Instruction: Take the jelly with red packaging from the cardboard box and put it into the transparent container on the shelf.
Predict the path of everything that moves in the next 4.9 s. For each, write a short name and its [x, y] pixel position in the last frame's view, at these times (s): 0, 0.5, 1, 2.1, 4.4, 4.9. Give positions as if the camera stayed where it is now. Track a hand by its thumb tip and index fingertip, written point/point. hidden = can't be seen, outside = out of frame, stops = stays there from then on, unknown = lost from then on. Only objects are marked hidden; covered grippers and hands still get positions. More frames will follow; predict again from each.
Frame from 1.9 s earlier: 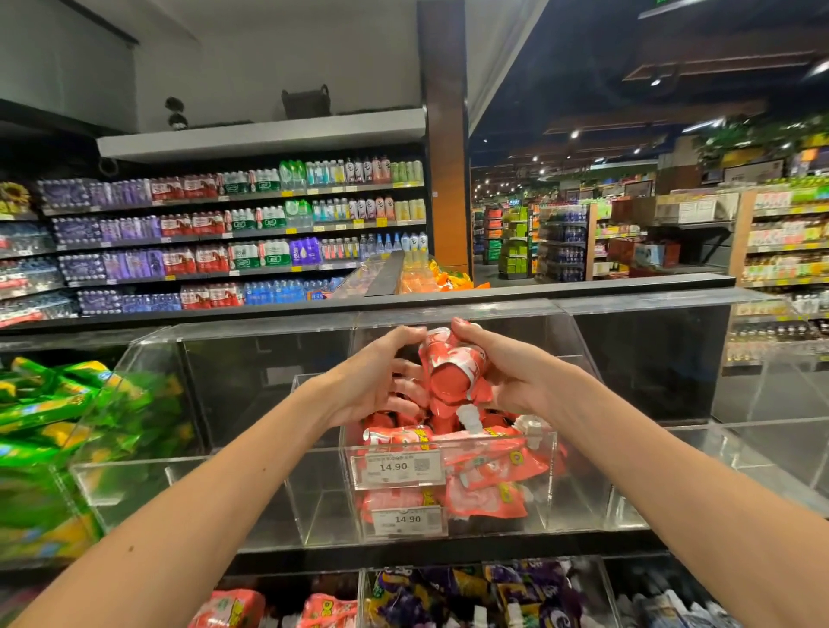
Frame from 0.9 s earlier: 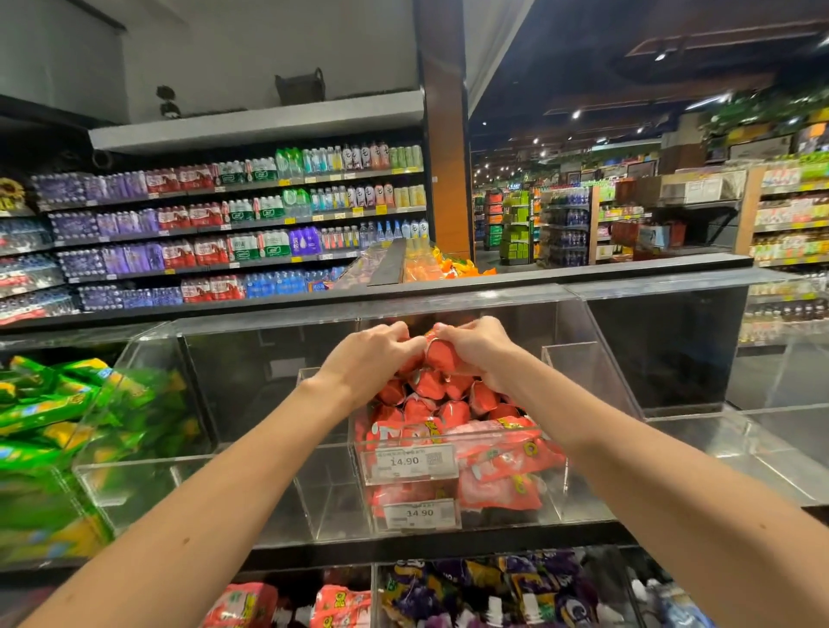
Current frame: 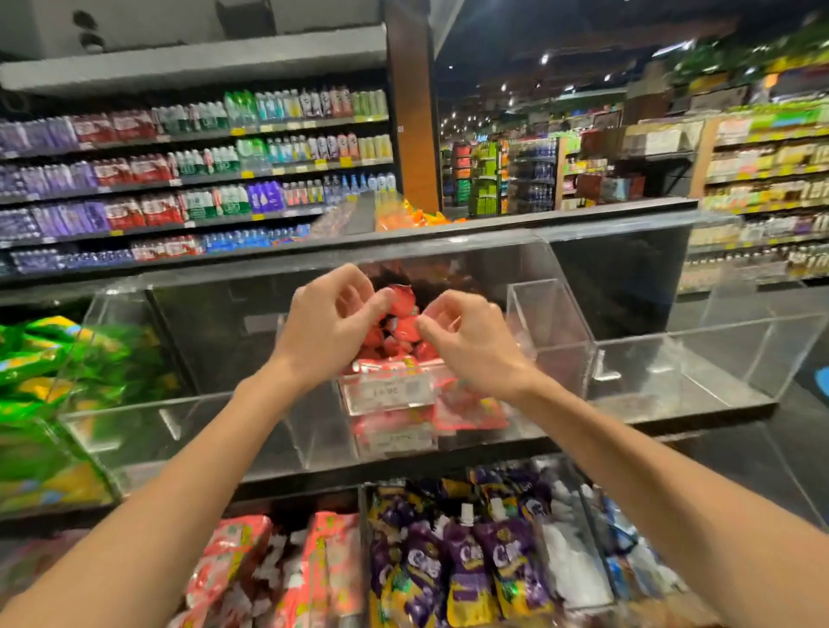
red jelly pouch: hidden hidden hidden hidden outside [619, 570]
red jelly pouch: hidden hidden hidden hidden outside [708, 526]
red jelly pouch: hidden hidden hidden hidden outside [763, 557]
red jelly pouch: hidden hidden hidden hidden outside [825, 533]
left hand: [390, 293]/[374, 308] outside outside outside outside [606, 503]/[638, 505]
right hand: [416, 316]/[422, 324] outside outside outside outside [782, 448]/[687, 482]

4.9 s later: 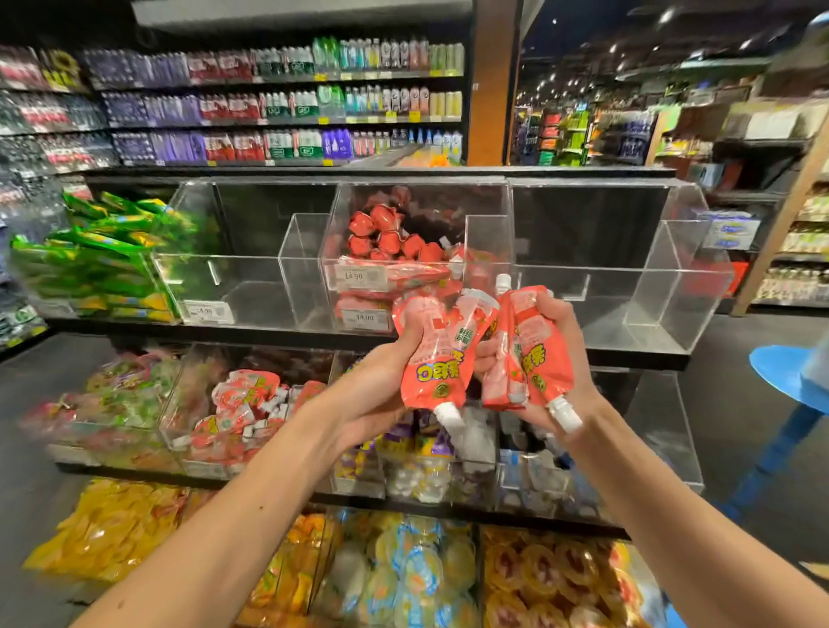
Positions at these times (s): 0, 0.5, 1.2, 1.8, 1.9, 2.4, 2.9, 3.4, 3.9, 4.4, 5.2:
red jelly pouch: [431, 363] [400, 260] [411, 200] hidden hidden hidden hidden hidden hidden hidden hidden
red jelly pouch: [471, 330] [445, 244] [455, 184] [467, 196] [466, 196] [441, 201] [410, 166] [457, 195] [457, 234] hidden hidden
red jelly pouch: [503, 356] [478, 259] [482, 195] [493, 206] [492, 205] [468, 196] [484, 183] [508, 195] [502, 205] [452, 200] [411, 189]
red jelly pouch: [541, 347] [514, 249] [509, 187] [517, 200] [517, 199] [488, 195] [505, 175] [529, 190] [524, 202] [480, 199] [485, 163]
left hand: [421, 312]/[467, 342] [386, 212]/[422, 235] [404, 219]/[413, 187] [417, 236]/[447, 201] [414, 238]/[449, 201] [456, 182]/[463, 144] [426, 179]/[417, 158] [468, 208]/[464, 187] [448, 242]/[469, 210] [457, 204]/[460, 180] [409, 205]/[413, 172]
right hand: [527, 293]/[475, 311] [506, 207]/[462, 217] [506, 146]/[477, 159] [508, 156]/[494, 175] [508, 160]/[491, 176] [471, 158]/[454, 171] [487, 141]/[477, 152] [516, 155]/[499, 165] [509, 167]/[491, 180] [463, 171]/[451, 186] [487, 132]/[496, 129]

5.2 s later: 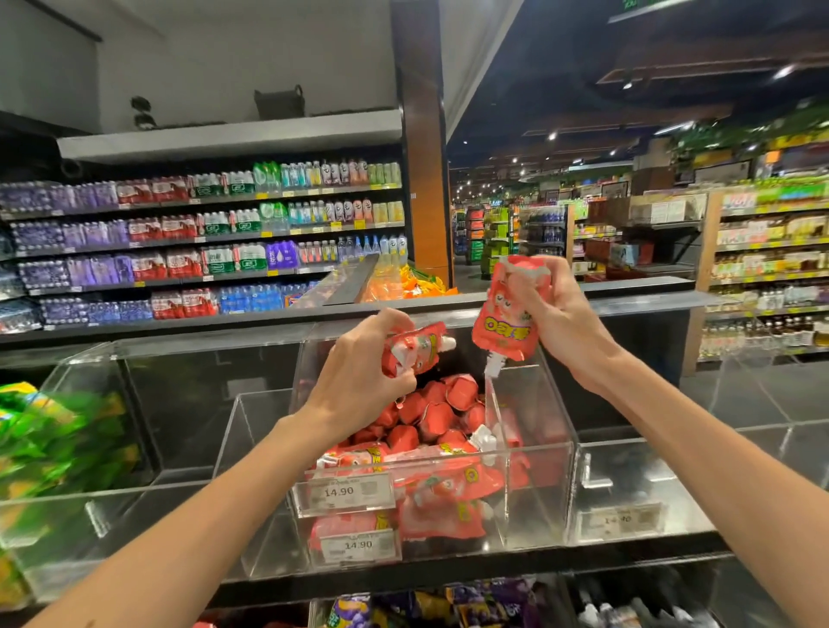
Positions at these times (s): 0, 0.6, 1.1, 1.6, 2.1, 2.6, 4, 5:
red jelly pouch: [412, 350] [433, 353] [432, 357] [428, 371] [424, 382] hidden hidden hidden
red jelly pouch: [510, 311] [496, 353] [500, 397] [500, 397] [500, 397] [500, 397] hidden hidden
left hand: [411, 372]/[412, 328] [423, 376]/[433, 354] [424, 378]/[437, 358] [417, 396]/[429, 362] [430, 399]/[420, 354] [689, 618]/outside outside outside
right hand: [511, 274]/[514, 266] [498, 361]/[485, 342] [474, 361]/[502, 368] [423, 380]/[433, 371] [434, 373]/[444, 366] outside unknown

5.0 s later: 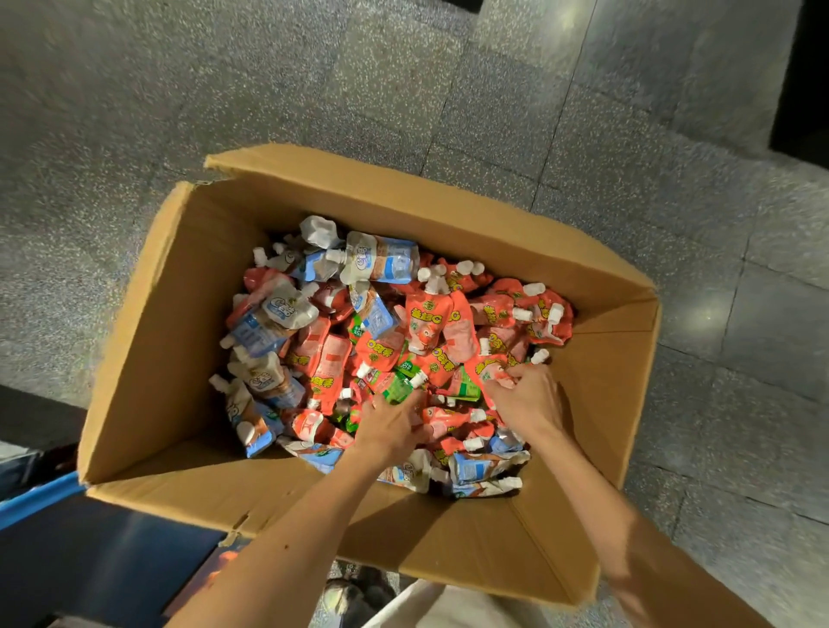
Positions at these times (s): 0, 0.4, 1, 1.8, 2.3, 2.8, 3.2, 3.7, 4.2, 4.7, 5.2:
left hand: [429, 421]/[419, 388] [417, 433]/[407, 419] [325, 444]/[331, 453] unknown
right hand: [482, 380]/[497, 382] [435, 343]/[476, 323] [430, 427]/[436, 419] unknown

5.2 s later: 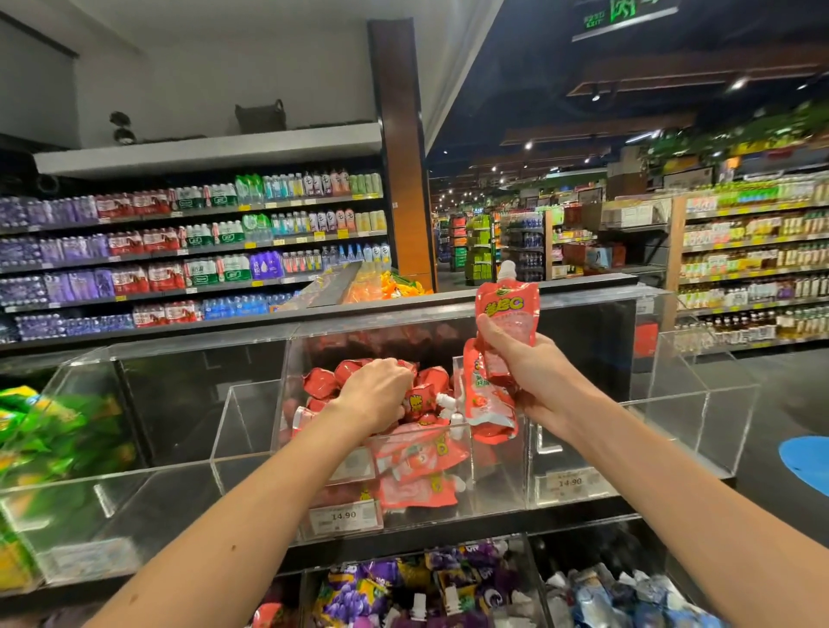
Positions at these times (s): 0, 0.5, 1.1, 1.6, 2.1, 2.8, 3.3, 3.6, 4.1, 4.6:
red jelly pouch: [487, 395] [477, 379] [399, 339] [422, 344] [430, 343] hidden hidden hidden hidden hidden
red jelly pouch: [508, 321] [506, 318] [520, 308] [465, 336] [463, 337] hidden hidden hidden hidden hidden
left hand: [394, 395]/[402, 384] [458, 363]/[455, 339] [422, 346]/[409, 333] [447, 353]/[429, 335] [456, 349]/[419, 338] [490, 338]/[478, 352] outside outside outside outside
right hand: [476, 318]/[473, 332] [474, 309]/[469, 333] [505, 324]/[542, 297] [465, 340]/[474, 321] [453, 340]/[481, 350] [532, 392]/[532, 390] outside unknown

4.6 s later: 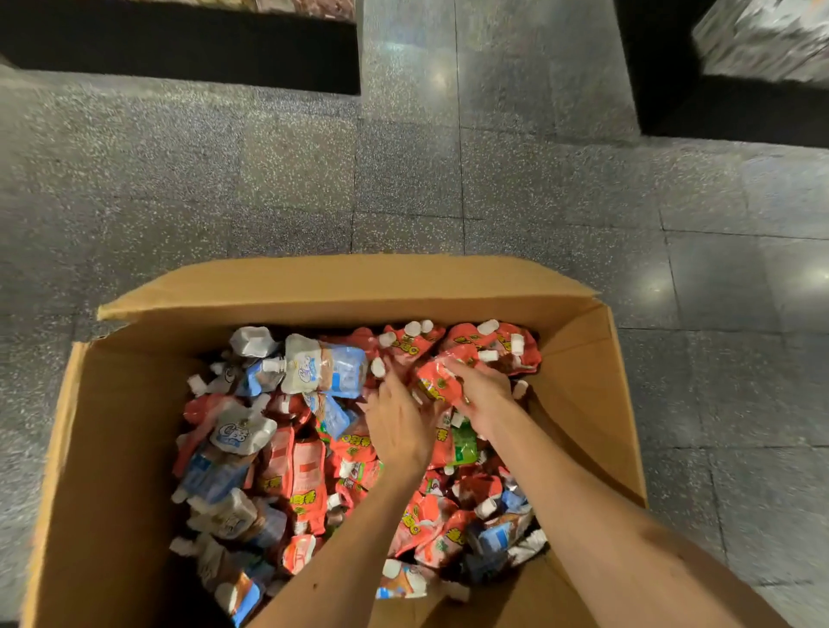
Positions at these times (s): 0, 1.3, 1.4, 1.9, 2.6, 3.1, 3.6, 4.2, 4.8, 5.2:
red jelly pouch: hidden [447, 422] [447, 438] outside hidden hidden hidden hidden hidden hidden
bunch of red jelly pouches: [443, 378] [471, 378] [472, 382] outside hidden hidden hidden hidden hidden hidden
left hand: [447, 401]/[383, 363] [457, 446]/[444, 393] [463, 467]/[454, 432] outside unknown
right hand: [438, 360]/[465, 366] [468, 387]/[490, 377] [473, 393]/[491, 375] outside/[374, 548] unknown

